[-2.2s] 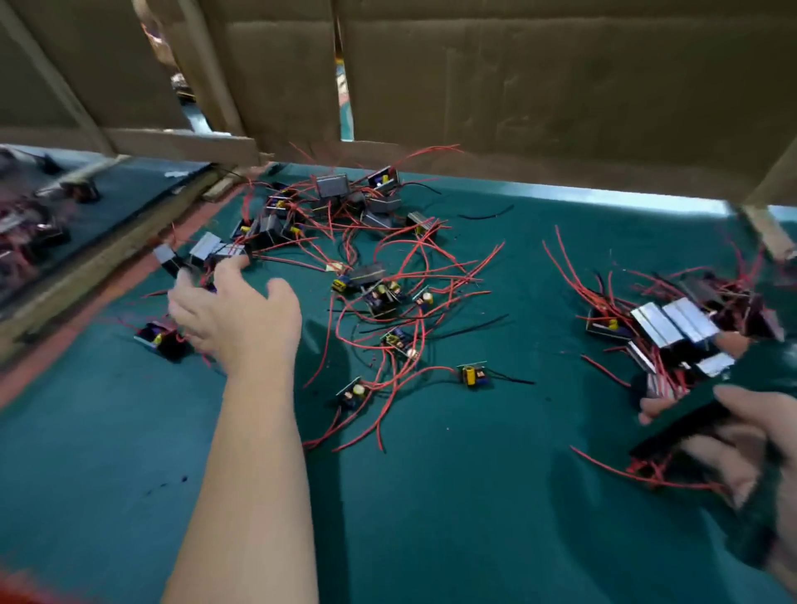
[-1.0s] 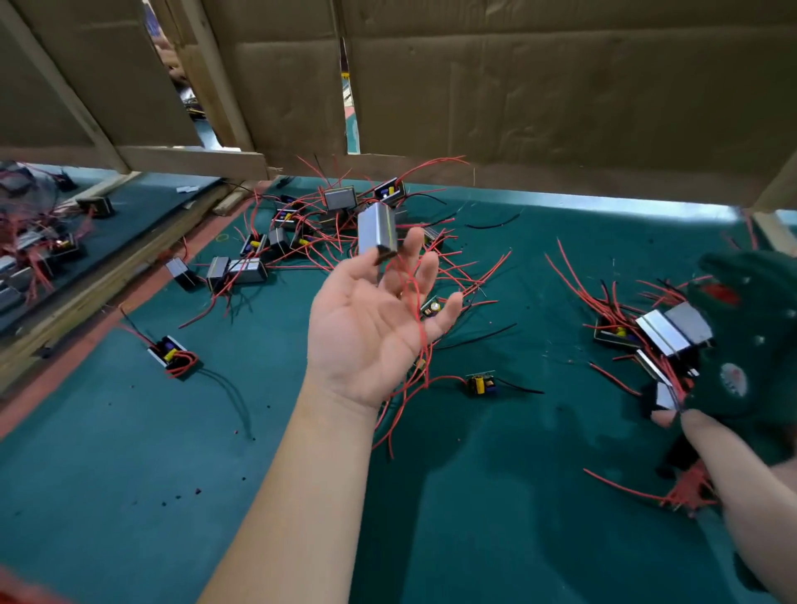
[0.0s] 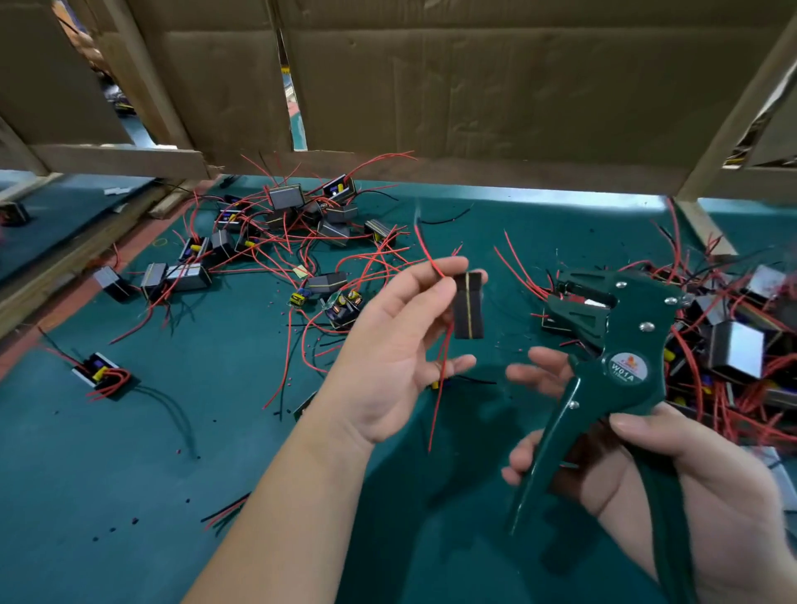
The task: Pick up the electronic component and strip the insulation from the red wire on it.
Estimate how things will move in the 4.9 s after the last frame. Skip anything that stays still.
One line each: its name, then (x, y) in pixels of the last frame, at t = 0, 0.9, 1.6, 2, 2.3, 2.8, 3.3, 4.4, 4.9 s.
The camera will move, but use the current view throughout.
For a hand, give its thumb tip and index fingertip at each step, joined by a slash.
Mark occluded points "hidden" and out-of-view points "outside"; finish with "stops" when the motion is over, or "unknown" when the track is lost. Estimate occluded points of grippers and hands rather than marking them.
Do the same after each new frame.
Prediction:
green wire stripper: (623, 374) (583, 387) (617, 375) (613, 376) (630, 369) (607, 380) (617, 371) hidden (578, 401)
metal-cased component with red wires: (467, 305) (511, 373) (508, 360) (517, 360) (528, 350) (508, 364) (485, 359) (428, 328) (433, 340)
left hand: (459, 290)/(476, 271) (512, 329)/(505, 339) (496, 308)/(509, 300) (502, 319)/(508, 310) (495, 311)/(470, 293) (505, 320)/(532, 319) (474, 296)/(510, 296) (485, 305)/(493, 311) (482, 310)/(491, 314)
right hand: (568, 433)/(510, 373) (545, 460)/(511, 383) (651, 423)/(516, 347) (645, 430)/(520, 351) (676, 416)/(536, 338) (622, 431)/(517, 354) (636, 344)/(525, 349) unknown

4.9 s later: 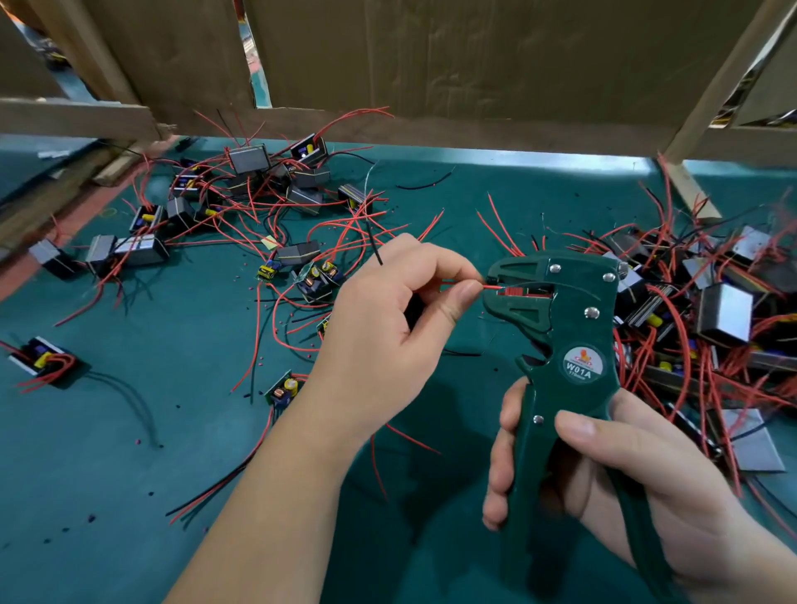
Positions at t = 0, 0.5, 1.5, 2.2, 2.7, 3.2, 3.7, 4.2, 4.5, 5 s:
green wire stripper: (575, 374) (581, 374) (604, 344) (571, 355) (558, 362) (572, 375) (573, 376) (612, 339) (558, 356) (615, 334)
metal-cased component with red wires: (415, 311) (417, 313) (425, 335) (438, 346) (414, 308) (400, 307) (403, 309) (431, 336) (455, 335) (546, 280)
left hand: (467, 277)/(477, 282) (472, 280)/(481, 284) (413, 248)/(421, 280) (480, 293)/(474, 295) (484, 291)/(489, 298) (471, 296)/(475, 303) (469, 302)/(473, 309) (478, 328)/(479, 310) (461, 277)/(471, 289) (425, 250)/(435, 245)
right hand: (569, 451)/(500, 429) (562, 426)/(507, 431) (618, 373)/(524, 369) (597, 392)/(486, 387) (592, 385)/(481, 400) (561, 416)/(488, 419) (560, 415)/(507, 435) (616, 365)/(528, 362) (588, 414)/(452, 376) (574, 403)/(504, 327)

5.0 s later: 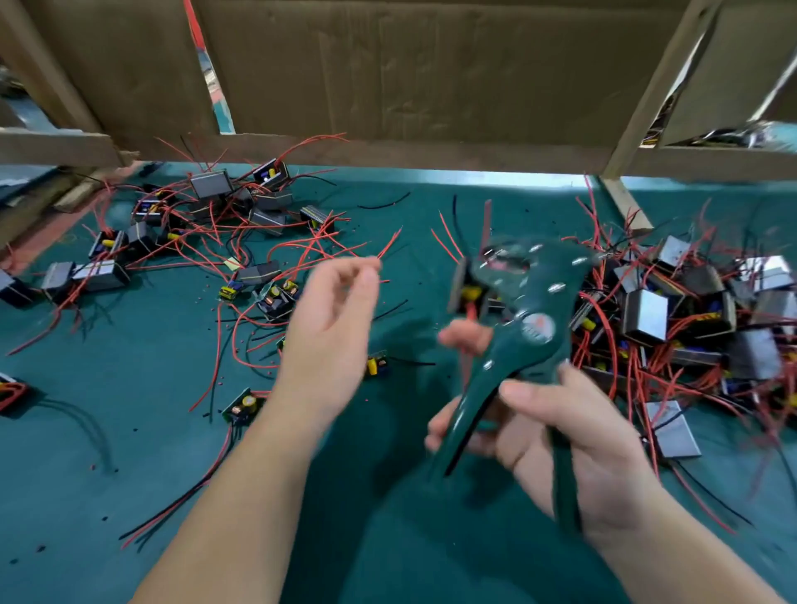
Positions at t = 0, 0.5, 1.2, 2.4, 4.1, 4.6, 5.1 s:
green wire stripper: (530, 339) (589, 319) (536, 338) (534, 338) hidden (511, 372) (513, 372)
metal-cased component with red wires: (258, 274) (258, 274) (258, 274) hidden (372, 357) (360, 367) hidden
tangle of small wired circuit boards: (279, 311) (295, 322) (274, 314) (245, 326) stops
left hand: (372, 268)/(382, 263) (271, 291)/(236, 264) (259, 300)/(219, 234) (302, 274)/(286, 288) (427, 285)/(420, 270) (408, 283)/(409, 283) (422, 275)/(412, 278)
right hand: (490, 403)/(443, 337) (528, 352)/(542, 292) (513, 381)/(494, 326) (519, 392)/(491, 326) unknown

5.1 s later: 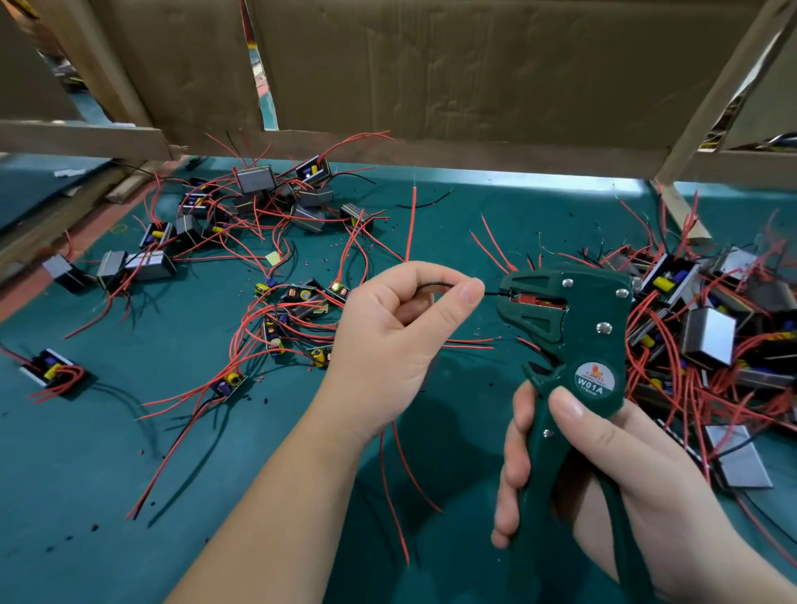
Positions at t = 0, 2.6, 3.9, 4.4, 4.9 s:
green wire stripper: (585, 386) (562, 376) hidden hidden hidden
small gray component with red wires: (111, 268) (111, 268) (111, 268) (182, 260) (250, 252)
left hand: (481, 278)/(470, 281) (388, 277)/(413, 296) unknown
right hand: (564, 421)/(510, 432) (559, 421)/(479, 388) unknown

